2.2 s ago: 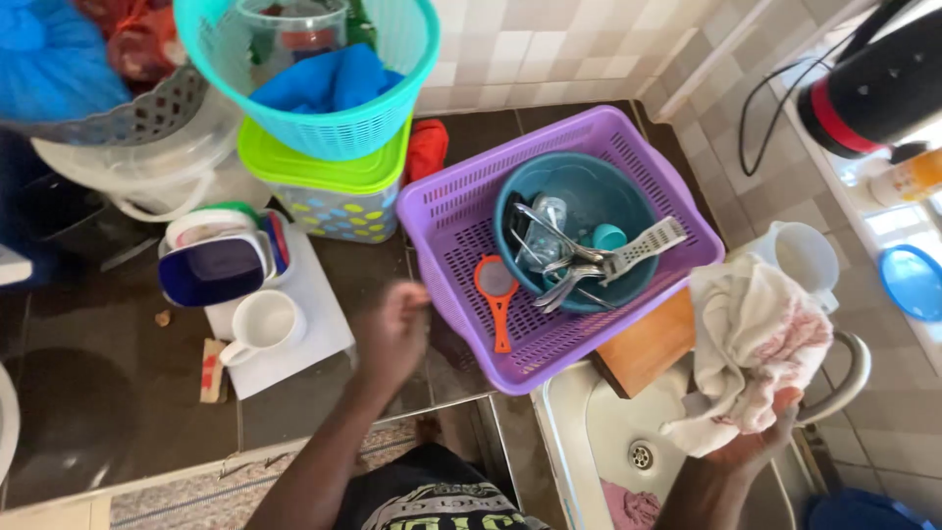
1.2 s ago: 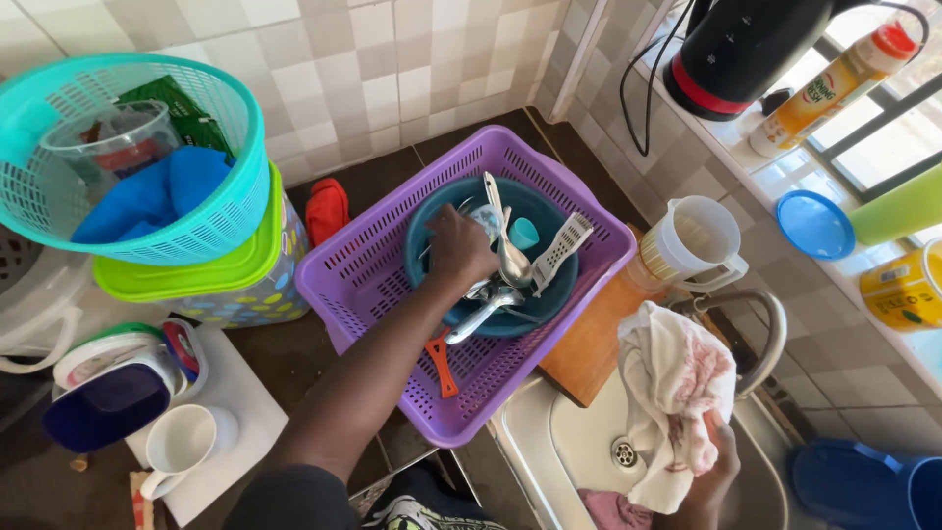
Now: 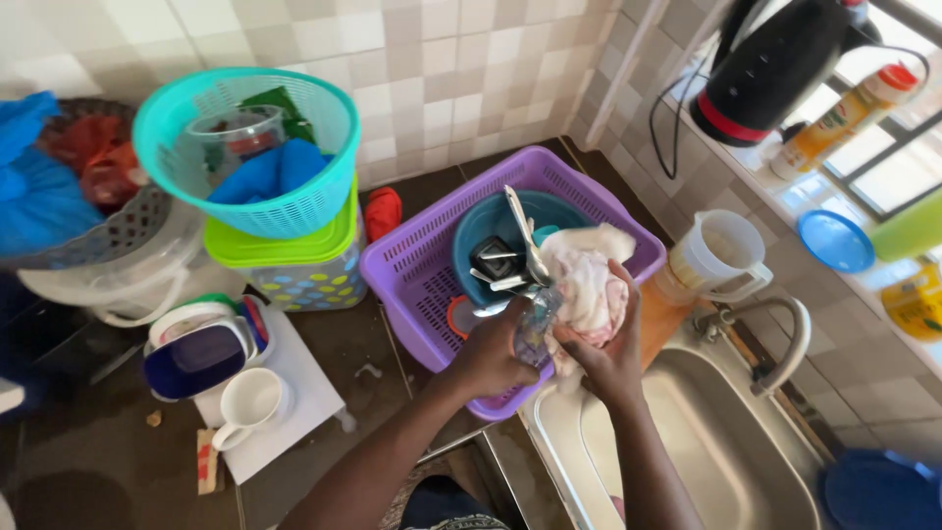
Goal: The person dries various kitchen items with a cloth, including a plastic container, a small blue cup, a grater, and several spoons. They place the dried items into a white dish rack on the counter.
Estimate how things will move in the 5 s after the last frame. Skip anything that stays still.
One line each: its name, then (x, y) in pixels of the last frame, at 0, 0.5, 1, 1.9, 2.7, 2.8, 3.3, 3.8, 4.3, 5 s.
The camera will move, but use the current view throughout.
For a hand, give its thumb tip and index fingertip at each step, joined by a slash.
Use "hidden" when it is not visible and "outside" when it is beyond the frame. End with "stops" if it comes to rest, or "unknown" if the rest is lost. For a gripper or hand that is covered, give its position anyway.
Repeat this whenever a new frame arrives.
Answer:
white cloth with pink print: (589, 290) (593, 287) (578, 283) (614, 256) (505, 314) (508, 313) (471, 331) (456, 349) (389, 353) (425, 405)
clear plastic baby bottle: (537, 324) (538, 341) (539, 328) (496, 298) (476, 268) (478, 270) (446, 291) (406, 333) (395, 329) (378, 324)
left hand: (534, 373)/(534, 295) (547, 393)/(528, 307) (526, 366)/(515, 309) (509, 315)/(498, 288) (488, 278)/(482, 259) (486, 290)/(489, 269) (438, 299)/(452, 305) (407, 332)/(443, 310) (385, 319)/(433, 328) (404, 329)/(418, 308)
right hand: (552, 324)/(611, 263) (577, 292)/(611, 260) (562, 285)/(602, 256) (586, 267)/(630, 232) (486, 331)/(511, 293) (510, 308)/(522, 283) (459, 343)/(495, 297) (469, 321)/(466, 307) (367, 387)/(404, 341) (471, 382)/(447, 357)

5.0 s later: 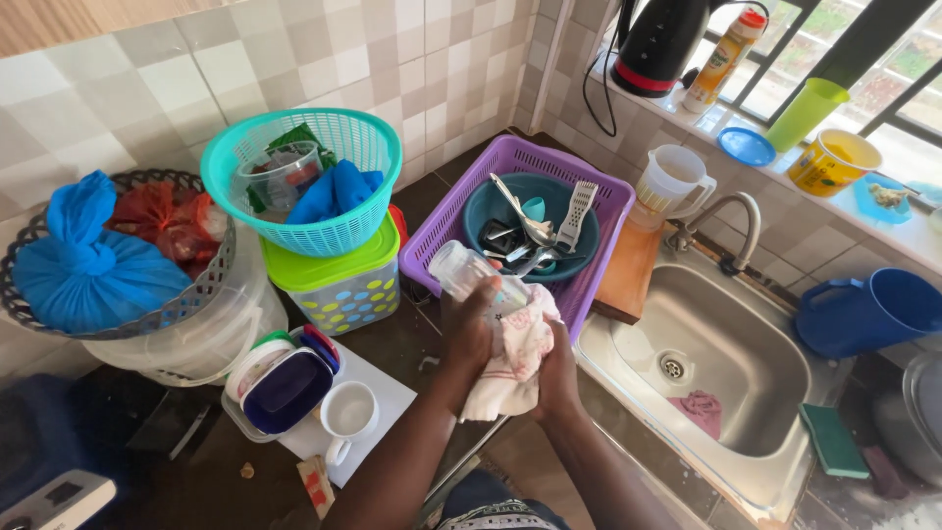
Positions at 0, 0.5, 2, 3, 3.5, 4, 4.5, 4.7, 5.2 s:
white cloth with pink print: (515, 350) (633, 279) (555, 208) (561, 246) (540, 288) (554, 280) (539, 284) (551, 288) (550, 300)
clear plastic baby bottle: (474, 280) (516, 248) (488, 256) (505, 244) (506, 255) (523, 256) stops
left hand: (491, 283)/(491, 267) (546, 270)/(522, 229) (515, 268)/(489, 225) (505, 266)/(482, 225) (505, 265)/(495, 229) (516, 272)/(509, 231) (530, 270)/(512, 239) (520, 280)/(506, 242) (516, 275)/(507, 241)
right hand: (550, 317)/(519, 307) (676, 276)/(642, 242) (567, 217)/(568, 184) (564, 204)/(544, 197) (545, 278)/(526, 254) (565, 262)/(563, 234) (552, 295)/(541, 252) (570, 279)/(567, 241) (564, 278)/(545, 264)

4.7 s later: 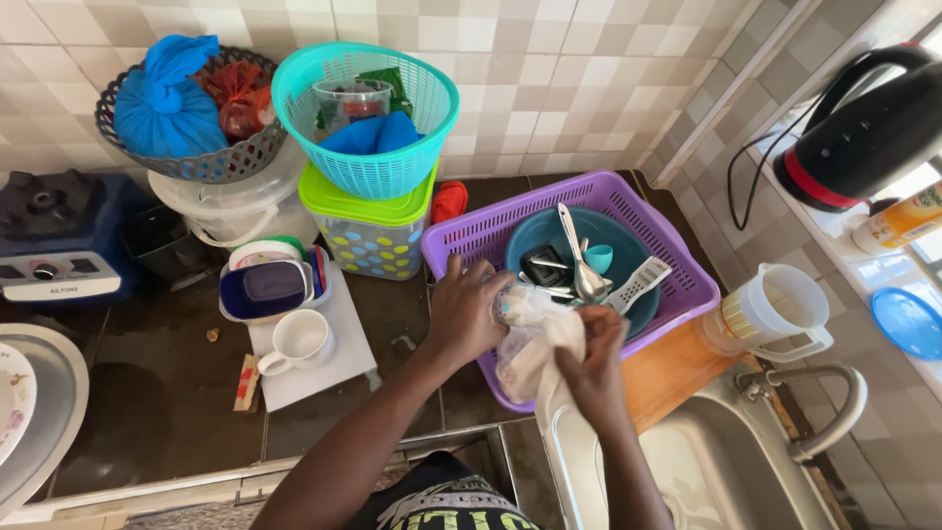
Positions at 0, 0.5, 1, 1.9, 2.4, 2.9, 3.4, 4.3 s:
white cloth with pink print: (537, 347) (526, 359) (542, 369) (534, 345) (547, 346) (544, 349) (563, 326) (581, 342)
clear plastic baby bottle: (520, 306) (514, 304) (533, 314) (527, 307) (533, 304) (539, 298) (538, 287) (540, 287)
left hand: (508, 322)/(512, 277) (505, 314)/(512, 276) (511, 314)/(533, 285) (509, 315)/(521, 280) (525, 322)/(527, 285) (520, 303)/(532, 275) (524, 234)/(527, 256) (519, 242)/(517, 256)
right hand: (561, 351)/(582, 311) (551, 346)/(544, 321) (562, 332)/(581, 331) (556, 353)/(567, 328) (546, 358)/(573, 311) (550, 363)/(568, 310) (569, 337)/(600, 303) (587, 348)/(609, 293)

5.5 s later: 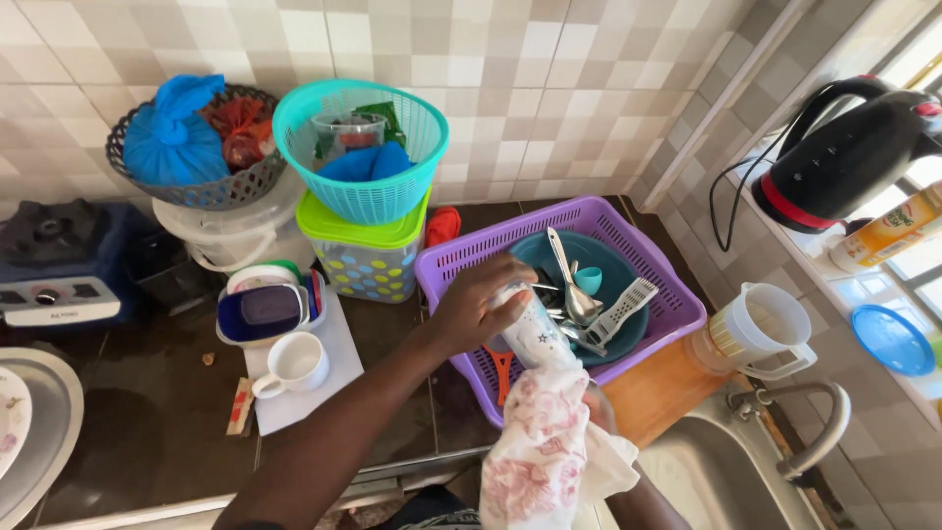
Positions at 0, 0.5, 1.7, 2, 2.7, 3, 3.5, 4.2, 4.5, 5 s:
white cloth with pink print: (545, 446) (531, 378) (550, 445) (556, 372) (675, 360) (553, 310) (490, 370) (643, 372) (616, 346) (600, 347)
clear plastic baby bottle: (533, 333) (522, 317) (528, 330) (521, 326) (430, 250) (506, 291) (459, 282) (301, 347) (249, 367) (272, 369)
left hand: (526, 296)/(532, 278) (507, 253)/(516, 284) (507, 271)/(530, 268) (512, 306)/(515, 292) (390, 254)/(409, 239) (494, 313)/(499, 290) (485, 320)/(465, 284) (331, 376)/(292, 339) (286, 385)/(243, 356) (303, 387)/(255, 363)
right hand: (541, 417)/(520, 397) (541, 379)/(541, 350) (552, 403)/(543, 378) (548, 392)/(552, 358) (677, 345)/(694, 323) (536, 356)/(564, 314) (520, 306)/(497, 304) (657, 335)/(650, 328) (626, 323)/(632, 307) (618, 328)/(631, 300)

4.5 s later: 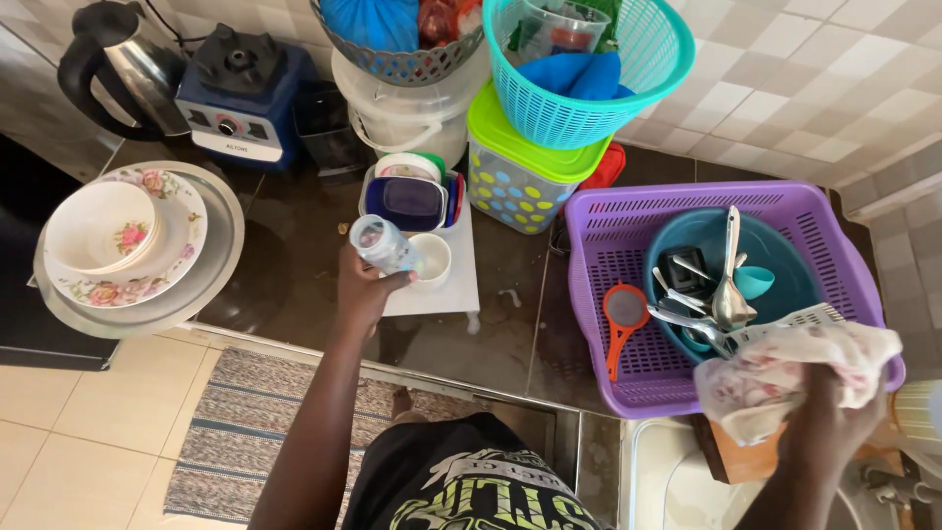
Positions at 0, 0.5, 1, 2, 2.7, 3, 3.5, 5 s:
white cloth with pink print: (787, 374) (767, 368) (879, 453) (890, 496) (743, 394) (740, 363) (699, 398) (735, 379)
clear plastic baby bottle: (383, 246) (395, 251) (422, 260) stops
small turquoise cup: (754, 281) (754, 281) (754, 281) (792, 309) (758, 347) (708, 339) (728, 320) (675, 387)
left hand: (412, 276)/(380, 234) (418, 279)/(382, 240) (571, 287)/(562, 271) (777, 314)/(779, 312) (728, 349)/(743, 343) (716, 351)/(727, 347) (709, 333)/(726, 307) (672, 367)/(757, 340)
right hand: (818, 356)/(833, 340) (806, 358)/(837, 333) outside (941, 523)/outside (774, 329)/(760, 308) (765, 333)/(776, 311) (755, 342)/(722, 319) (756, 362)/(801, 347)

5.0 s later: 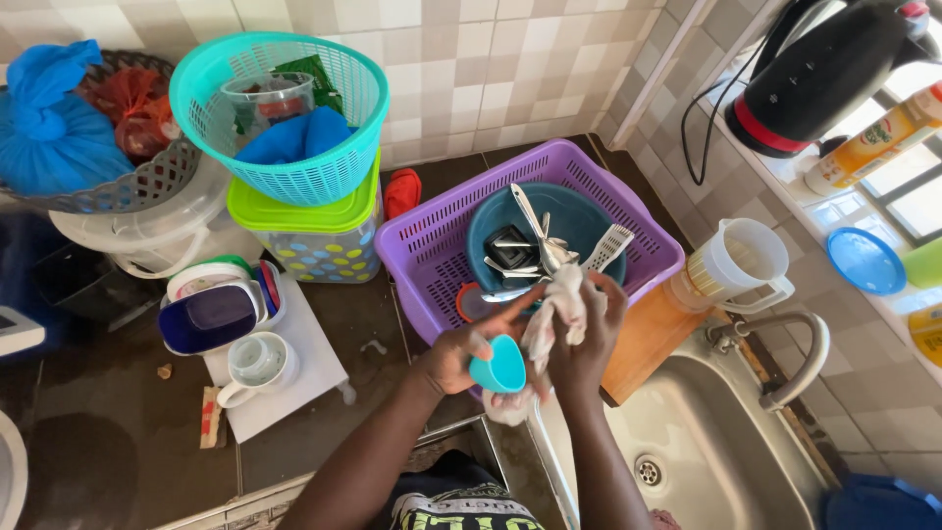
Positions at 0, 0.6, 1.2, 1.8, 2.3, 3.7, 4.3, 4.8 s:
white cloth with pink print: (548, 331) (560, 324) (502, 376) (489, 388) (504, 408) (563, 408) (582, 395) (496, 363)
small turquoise cup: (499, 365) (507, 364) (479, 338) (483, 341) (505, 327) (528, 311) (515, 310) (507, 295)
left hand: (480, 352)/(545, 292) (472, 362)/(537, 288) (481, 332)/(485, 307) (503, 317)/(484, 323) (527, 300)/(516, 293) (537, 287)/(514, 296) (522, 295)/(508, 287) (510, 254)/(493, 295)
right hand: (556, 309)/(577, 282) (569, 313)/(577, 293) (500, 387)/(510, 338) (483, 409)/(484, 360) (515, 390)/(515, 352) (534, 392)/(532, 346) (537, 376)/(533, 328) (501, 361)/(501, 305)

